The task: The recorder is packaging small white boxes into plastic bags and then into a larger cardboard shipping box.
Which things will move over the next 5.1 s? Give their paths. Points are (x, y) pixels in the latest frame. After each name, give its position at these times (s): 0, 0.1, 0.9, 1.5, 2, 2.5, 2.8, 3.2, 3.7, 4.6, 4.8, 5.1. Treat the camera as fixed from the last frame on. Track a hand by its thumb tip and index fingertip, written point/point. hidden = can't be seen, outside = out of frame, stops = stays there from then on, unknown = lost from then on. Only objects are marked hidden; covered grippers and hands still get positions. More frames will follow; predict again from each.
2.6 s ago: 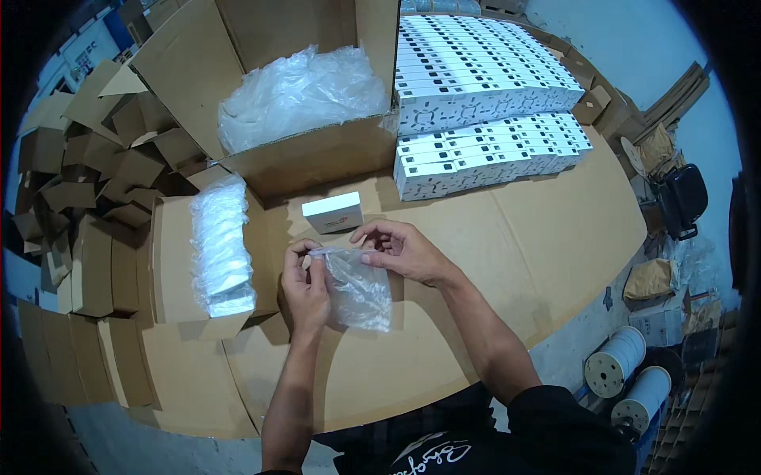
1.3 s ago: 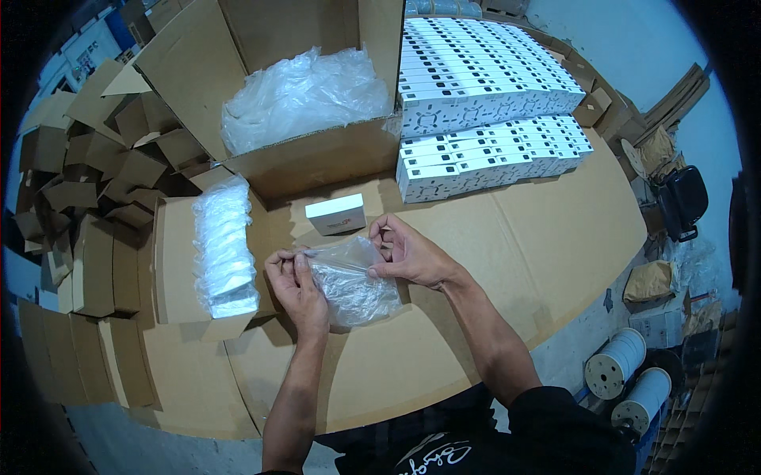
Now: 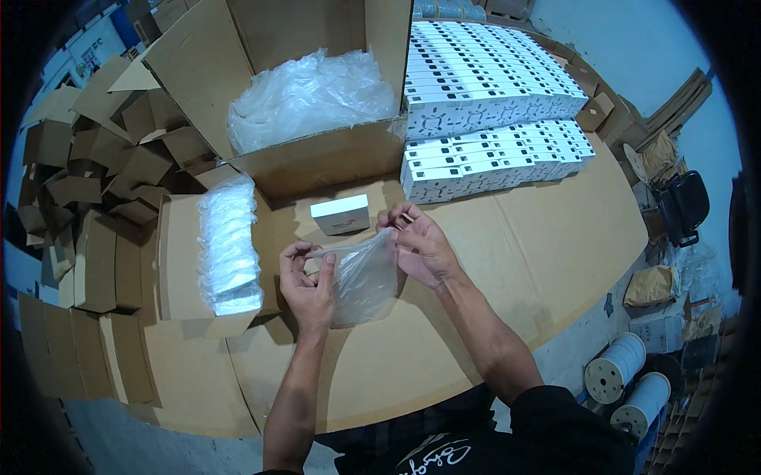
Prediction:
clear plastic bag: (360, 280) (362, 279) (356, 240) (361, 257) (356, 260) (345, 257) (353, 259) (356, 251) (345, 246) (344, 252) (342, 251) (342, 258)
small white box with red logo: (341, 215) (341, 215) (341, 215) (341, 215) (341, 215) (341, 215) (341, 215) (341, 215) (341, 218) (341, 185) (342, 195) (342, 216)
left hand: (331, 256)/(309, 242) (326, 256)/(305, 243) (305, 256)/(317, 247) (366, 276)/(358, 266) (366, 273)/(355, 260) (359, 267)/(342, 250) (373, 279)/(353, 249) (369, 281)/(350, 255) (359, 275)/(340, 251) (359, 279)/(341, 255) (357, 276)/(338, 252) (355, 273)/(333, 246)
right hand: (392, 237)/(393, 219) (385, 233)/(385, 211) (380, 235)/(376, 234) (384, 229)/(378, 229) (358, 244)/(349, 227) (348, 256)/(344, 243) (352, 251)/(342, 243) (366, 189)/(347, 180) (367, 214)/(351, 194) (372, 189)/(384, 180) (372, 192)/(383, 182) (367, 201)/(376, 190)

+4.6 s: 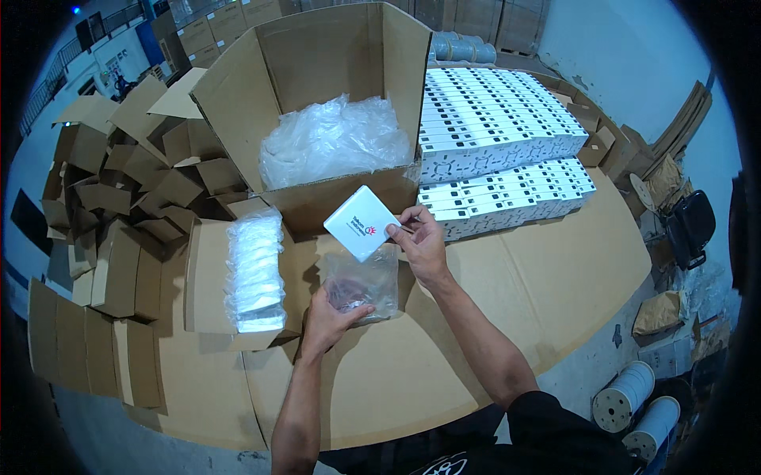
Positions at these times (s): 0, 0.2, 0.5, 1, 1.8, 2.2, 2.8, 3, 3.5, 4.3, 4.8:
clear plastic bag: (360, 284) (359, 283) (358, 289) (364, 289) (363, 273) (364, 273) (362, 257) (363, 260) stops
small white box with red logo: (361, 223) (362, 232) (361, 251) (361, 266) (365, 275) (365, 275) (364, 263) stops
left hand: (373, 309)/(358, 287) (371, 306)/(354, 284) (369, 304)/(351, 279) (349, 276)/(351, 272) (342, 259)/(344, 255) (323, 254)/(335, 251) (351, 262)/(341, 243) (351, 263)/(346, 252) (345, 260)/(341, 260) (345, 258)/(323, 244) (358, 271)/(351, 255)
right hand: (388, 228)/(400, 220) (388, 231)/(398, 222) (384, 238)/(391, 229) (377, 248)/(383, 239) (373, 243)/(365, 242) (379, 237)/(366, 236) (380, 238)/(371, 221) (371, 260)/(365, 245) (376, 252)/(383, 254) (376, 269)/(365, 258) (374, 270)/(368, 253)

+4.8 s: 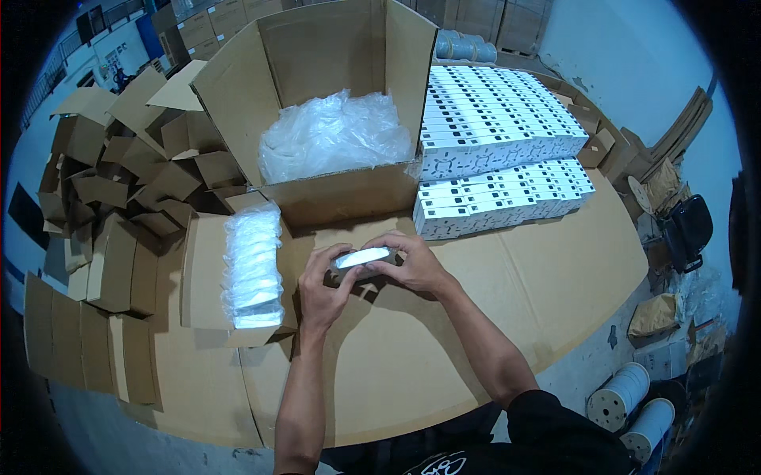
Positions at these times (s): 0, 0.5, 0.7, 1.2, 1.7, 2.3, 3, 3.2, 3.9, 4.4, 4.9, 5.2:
clear plastic bag: (363, 261) (357, 264) (361, 264) (298, 249) (265, 285) (251, 299) hidden hidden hidden hidden hidden hidden
small white box with red logo: (363, 261) (357, 264) (361, 264) (300, 250) (266, 286) (251, 300) hidden hidden hidden hidden hidden hidden
small cardboard carton of bagged white boxes: (252, 273) (252, 273) (252, 273) (252, 273) (252, 273) (252, 273) (252, 273) (252, 273) (253, 275) (264, 297) (357, 353) (389, 343)
left hand: (356, 267)/(350, 250) (358, 268)/(352, 254) (365, 276)/(345, 249) (365, 378)/(348, 351) (347, 398)/(340, 381) (347, 397)/(340, 381) (347, 398)/(341, 383) (348, 398)/(342, 383) (304, 302)/(229, 315) (292, 325)/(237, 328) (325, 393)/(274, 336) (339, 376)/(306, 318)
right hand: (373, 266)/(367, 249) (380, 266)/(367, 248) (382, 263)/(371, 247) (336, 258)/(331, 235) (297, 292)/(292, 271) (291, 302)/(239, 292) (275, 350)/(245, 301) (285, 356)/(250, 305) (379, 351)/(372, 294) (389, 378)/(382, 331) (405, 372)/(431, 333) (419, 367)/(456, 337)

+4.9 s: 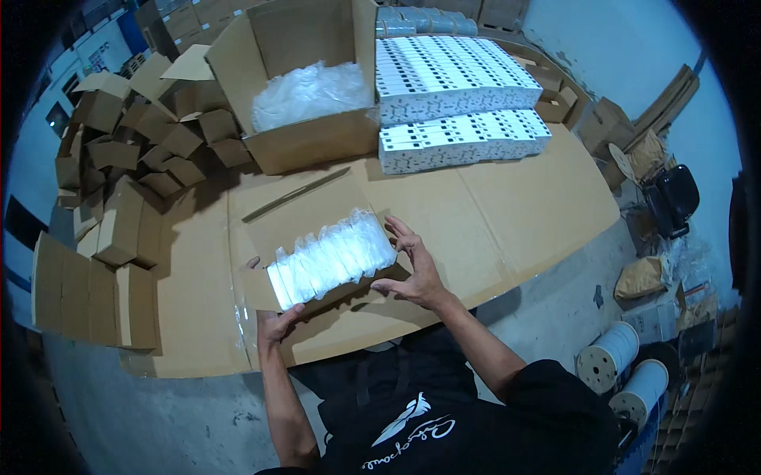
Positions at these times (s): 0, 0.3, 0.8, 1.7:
small cardboard carton of bagged white boxes: (329, 261) (356, 245) (353, 229) (348, 218)
left hand: (305, 304)/(262, 259) (317, 288)/(290, 241) (323, 273)/(290, 237) (338, 260)/(301, 228)
right hand: (374, 283)/(393, 244) (385, 278)/(416, 248) (385, 258)/(416, 248) (384, 246)/(393, 237)

